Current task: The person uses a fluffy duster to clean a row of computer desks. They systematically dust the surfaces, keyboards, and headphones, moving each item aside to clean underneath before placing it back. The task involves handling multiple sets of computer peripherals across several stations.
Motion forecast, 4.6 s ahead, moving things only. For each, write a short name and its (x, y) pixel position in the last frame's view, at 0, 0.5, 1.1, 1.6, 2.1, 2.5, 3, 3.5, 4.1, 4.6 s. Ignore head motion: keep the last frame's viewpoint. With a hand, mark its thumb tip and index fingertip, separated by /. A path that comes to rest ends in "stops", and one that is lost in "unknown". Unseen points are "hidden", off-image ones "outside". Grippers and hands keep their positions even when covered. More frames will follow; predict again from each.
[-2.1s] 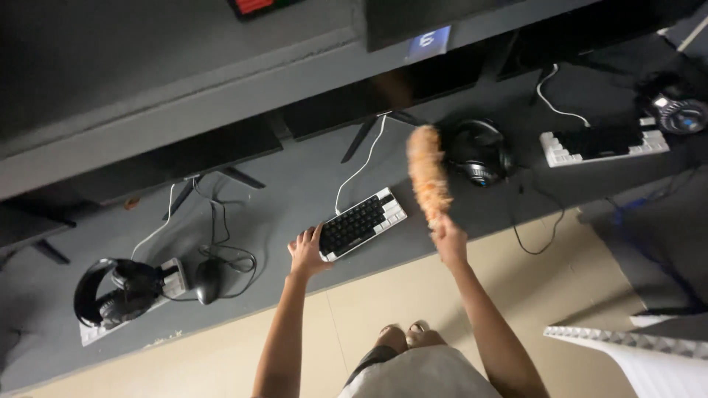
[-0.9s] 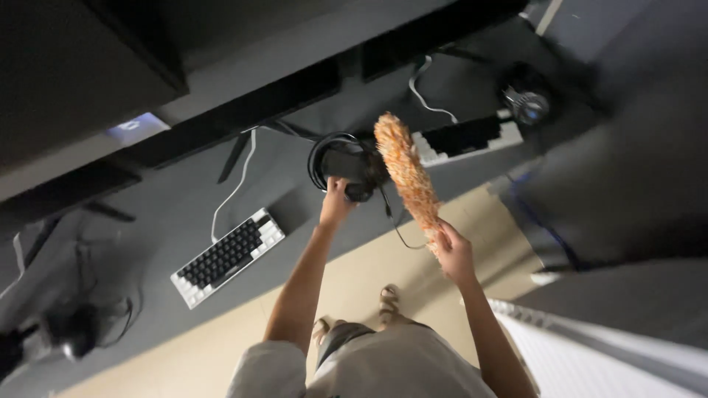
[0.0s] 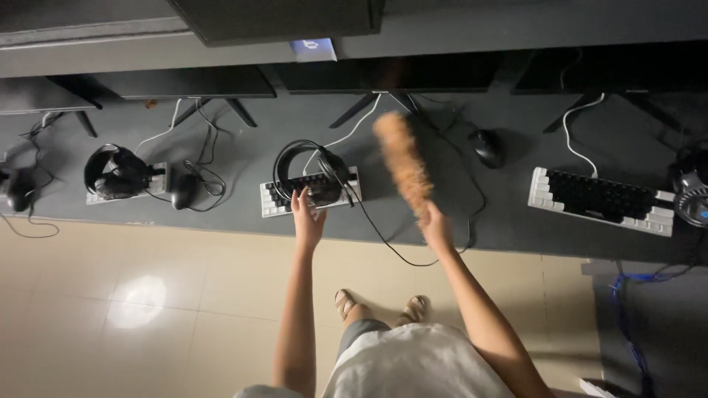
orange fluffy duster: (405, 166) (494, 173) (523, 197) (494, 206) (476, 207) (479, 211) (451, 212) (431, 156) (412, 127) (415, 128)
black wired mouse: (487, 148) (487, 148) (475, 144) (462, 188) (436, 198) (411, 204) (412, 191) (373, 196) (381, 196) (381, 196)
left hand: (326, 210)/(307, 188) (399, 182)/(403, 170) (489, 171)/(482, 149) (466, 199)/(466, 180) (445, 214)/(426, 189) (422, 216)/(399, 201) (418, 201)/(403, 192) (383, 205)/(365, 193) (393, 209)/(370, 188) (414, 208)/(393, 181)
right hand: (420, 210)/(420, 200) (495, 234)/(501, 224) (547, 256)/(549, 244) (525, 264)/(526, 250) (517, 272)/(516, 257) (500, 269)/(502, 257) (477, 268)/(476, 258) (431, 213)/(438, 197) (423, 168)/(422, 160) (444, 157)/(443, 149)

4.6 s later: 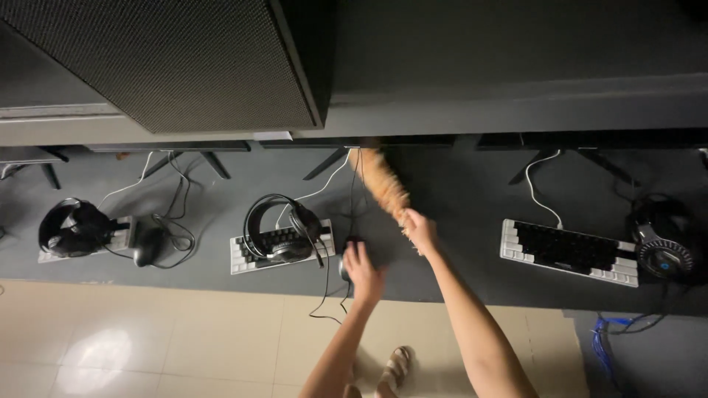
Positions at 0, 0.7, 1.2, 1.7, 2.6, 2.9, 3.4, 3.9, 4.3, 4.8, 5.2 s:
orange fluffy duster: (383, 186) (489, 201) (529, 278) (604, 300) (614, 283) (549, 271) (530, 287) (571, 225) (549, 190) (522, 194) (581, 204)
black and white keyboard: (569, 252) (569, 252) (569, 252) (556, 256) (557, 266) (552, 254) (526, 213) (527, 245) (520, 241) (502, 240) (501, 250)
left hand: (383, 268)/(361, 241) (406, 271)/(406, 260) (451, 287)/(453, 281) (524, 280)/(529, 235) (552, 281)/(536, 266) (524, 257)/(546, 281) (499, 264)/(491, 240) (495, 286)/(483, 246) (494, 284)/(485, 247) (477, 279)/(466, 243) (469, 286)/(465, 247)
right hand: (412, 214)/(411, 206) (474, 242)/(465, 245) (528, 358)/(536, 343) (603, 382)/(608, 372) (616, 385)/(606, 375) (572, 370)/(568, 362) (562, 361)/(561, 350) (545, 276)/(535, 276) (528, 231)/(523, 230) (562, 231)/(556, 231) (588, 242)/(583, 237)

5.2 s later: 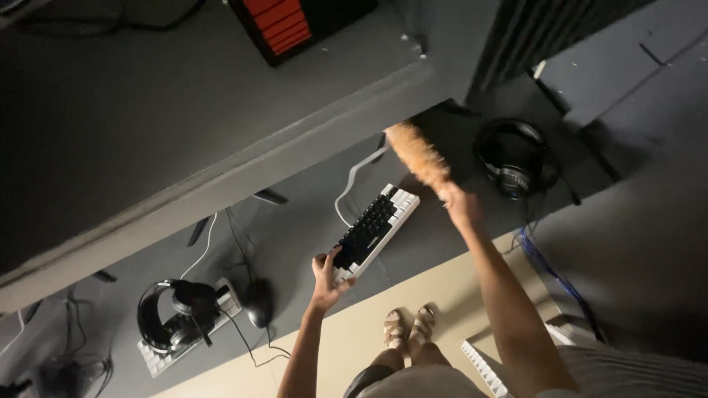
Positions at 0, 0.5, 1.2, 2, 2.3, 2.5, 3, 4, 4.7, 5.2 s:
orange fluffy duster: (419, 159) (409, 168) (611, 153) (506, 180) (463, 187) (472, 181) (539, 187) (549, 195) (488, 226) (470, 134)
black and white keyboard: (373, 232) (374, 232) (359, 240) stops
black headset with blue light: (513, 158) (513, 158) (504, 159) (402, 196) (376, 215) stops
black wired mouse: hidden hidden hidden hidden (489, 164) (489, 164) (489, 164) (467, 163) (449, 169) (434, 180)
left hand: (354, 283)/(338, 248) (350, 282)/(334, 237) (510, 214)/(518, 175) (419, 241)/(413, 221) (393, 260)/(387, 235) (394, 253)/(390, 224) (515, 196)/(512, 184) (476, 194)/(479, 179) (466, 183)/(446, 166) (454, 193)/(430, 178)
right hand: (437, 192)/(434, 188) (448, 204)/(446, 196) (624, 242)/(629, 219) (541, 246)/(540, 228) (506, 243)/(503, 228) (514, 241)/(512, 226) (556, 249)/(558, 240) (577, 261)/(576, 248) (540, 262)/(536, 251) (479, 188)/(479, 185)

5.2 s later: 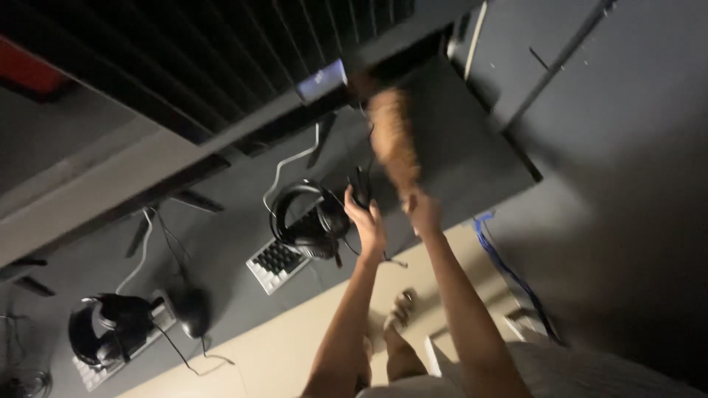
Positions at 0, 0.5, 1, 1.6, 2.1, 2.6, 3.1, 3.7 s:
orange fluffy duster: (395, 142) (394, 132) (370, 126) (435, 127) (456, 107) (421, 134) (461, 198) (425, 301)
black wired mouse: (361, 189) (357, 188) (375, 185) (368, 189) (369, 187) (369, 193) stops
left hand: (374, 203)/(348, 189) (371, 200)/(349, 185) (387, 202)/(372, 180) (387, 212)/(361, 189) (396, 206)/(374, 177) (410, 212)/(398, 181) (427, 246)/(421, 215) (385, 306)/(390, 283)
right hand: (406, 196)/(408, 192) (420, 172)/(417, 184) (398, 153)/(397, 147) (451, 178)/(450, 174) (450, 154)/(452, 148) (439, 187)/(440, 172) (467, 273)/(479, 255) (413, 323)/(414, 312)

